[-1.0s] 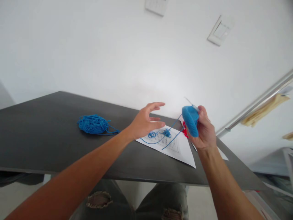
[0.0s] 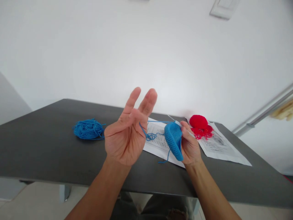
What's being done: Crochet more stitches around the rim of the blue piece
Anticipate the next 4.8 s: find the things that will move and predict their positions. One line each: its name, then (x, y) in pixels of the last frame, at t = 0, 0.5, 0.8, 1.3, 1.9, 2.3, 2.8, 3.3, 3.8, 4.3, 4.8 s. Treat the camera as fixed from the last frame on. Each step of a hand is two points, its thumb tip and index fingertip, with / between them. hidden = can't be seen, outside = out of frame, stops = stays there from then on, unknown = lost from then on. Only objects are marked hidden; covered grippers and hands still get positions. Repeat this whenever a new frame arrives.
blue crocheted piece: (174, 139) (155, 137) (139, 124) (136, 132) (138, 137) (137, 137) (135, 137) (137, 138) (137, 139) stops
crochet hook with gray handle: (183, 127) (164, 120) (150, 112) (147, 123) (150, 125) (148, 125) (149, 129) (150, 131) (149, 129) (151, 125) (151, 124)
left hand: (140, 113)/(141, 89) (139, 121)/(143, 125) (140, 110)/(145, 111) (142, 128)/(139, 116) (143, 129)/(140, 120) (142, 130)/(139, 120) (141, 123)/(138, 119) (144, 130)/(139, 119) (143, 128)/(138, 120) (141, 128)/(137, 120) (141, 128)/(136, 121)
right hand: (182, 125)/(177, 123) (162, 122)/(166, 118) (146, 114)/(151, 110) (142, 125)/(143, 121) (146, 126)/(147, 123) (144, 127)/(144, 122) (144, 131)/(141, 125) (146, 132)/(142, 126) (145, 133)/(141, 125) (147, 130)/(143, 123) (149, 127)/(143, 123)

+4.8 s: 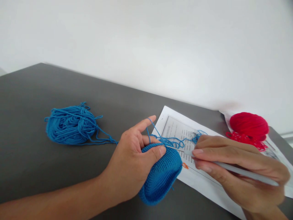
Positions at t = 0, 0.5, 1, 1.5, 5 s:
blue crocheted piece: (161, 172) (161, 167) (160, 157) (163, 166) (154, 165)
crochet hook with gray handle: (219, 164) (216, 165) (215, 176) (212, 172) (197, 175)
left hand: (174, 151)/(155, 119) (170, 146)/(154, 115) (166, 140)/(157, 112) (180, 150)/(163, 114) (184, 142)/(160, 105)
right hand: (196, 156)/(194, 154) (192, 156)/(190, 154) (192, 167)/(184, 160) (184, 159)/(183, 150) (193, 177)/(177, 166)

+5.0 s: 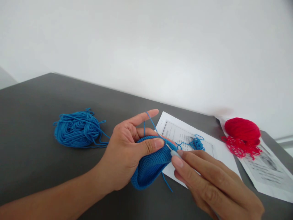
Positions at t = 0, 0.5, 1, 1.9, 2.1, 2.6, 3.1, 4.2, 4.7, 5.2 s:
blue crocheted piece: (151, 163) (151, 155) (151, 153) (158, 158) (157, 157) (156, 155) (152, 170) (144, 169) (143, 172) (145, 174)
crochet hook with gray handle: (188, 171) (187, 171) (187, 174) (192, 149) (198, 161) (190, 193) (190, 184) (218, 175) (227, 179) (214, 158)
left hand: (175, 142)/(157, 111) (166, 138)/(153, 109) (158, 140)/(154, 109) (164, 142)/(159, 112) (163, 138)/(157, 112) (171, 145)/(160, 112) (177, 149)/(170, 112) (168, 153)/(167, 129) (169, 159)/(170, 136) (171, 159)/(173, 136)
right hand: (185, 174)/(171, 163) (195, 191)/(166, 172) (186, 182)/(166, 173) (195, 144)/(183, 140) (188, 155)/(181, 144) (173, 170)/(170, 148) (184, 180)/(166, 172) (201, 172)/(197, 164) (207, 176)/(196, 165) (216, 155)/(201, 150)

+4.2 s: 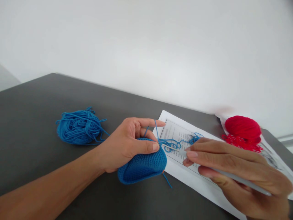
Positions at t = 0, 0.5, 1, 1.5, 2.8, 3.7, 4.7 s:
blue crocheted piece: (142, 164) (141, 166) (144, 168) (155, 163) (156, 173) (156, 166) (146, 166)
crochet hook with gray handle: (213, 167) (221, 170) (210, 151) (187, 144) (192, 147) (184, 144) (174, 148)
left hand: (166, 148)/(166, 126) (166, 153)/(169, 132) (168, 153)/(171, 132) (174, 150)/(165, 124) (176, 159)/(155, 114) (173, 153)/(147, 109) (151, 118)/(151, 114)
right hand: (198, 165)/(192, 157) (203, 169)/(192, 158) (212, 149)/(197, 144) (189, 140)/(178, 137) (191, 146)/(182, 139) (184, 138)/(168, 134) (175, 145)/(161, 140)

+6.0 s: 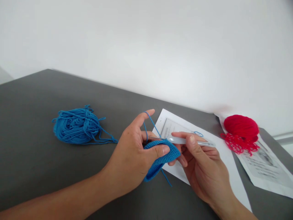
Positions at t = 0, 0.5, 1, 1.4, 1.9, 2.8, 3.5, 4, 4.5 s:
blue crocheted piece: (161, 157) (160, 169) (159, 171) (158, 169) (159, 170) (157, 176) (159, 170) (160, 161) (160, 167)
crochet hook with gray handle: (184, 141) (187, 144) (200, 145) (203, 146) (204, 146) (212, 152) (218, 158) (215, 166) (211, 175)
left hand: (173, 147)/(153, 113) (174, 151)/(141, 107) (174, 150)/(145, 108) (170, 149)/(147, 109) (165, 145)/(154, 114) (164, 146)/(151, 114) (162, 145)/(152, 112) (160, 141)/(149, 105) (168, 145)/(151, 110)
right hand: (189, 134)/(174, 134) (194, 141)/(178, 137) (204, 141)/(191, 138) (204, 143)/(193, 140) (207, 143)/(195, 138) (212, 152)/(198, 146) (204, 155)/(195, 147) (195, 159)/(189, 151) (183, 159)/(178, 153)

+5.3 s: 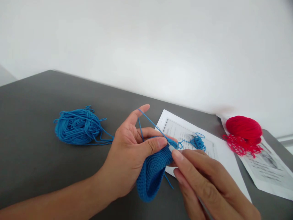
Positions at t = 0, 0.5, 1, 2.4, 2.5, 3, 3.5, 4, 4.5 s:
blue crocheted piece: (155, 168) (153, 169) (152, 172) (149, 157) (150, 155) (155, 160) (158, 162) (158, 165) (158, 167)
crochet hook with gray handle: (190, 180) (198, 178) (195, 180) (225, 172) (216, 159) (200, 148) (198, 148) (203, 148) (204, 148)
left hand: (178, 140)/(150, 107) (180, 143)/(152, 103) (183, 144)/(159, 104) (170, 141)/(155, 97) (171, 140)/(154, 96) (169, 148)/(154, 98) (172, 148)/(153, 97) (174, 149)/(152, 97) (174, 150)/(152, 97)
right hand: (181, 173)/(174, 156) (185, 170)/(180, 163) (186, 186)/(176, 169) (208, 166)/(202, 152) (210, 155)/(201, 145) (204, 145)/(193, 139) (204, 145)/(193, 137) (209, 143)/(197, 138) (210, 143)/(200, 140)

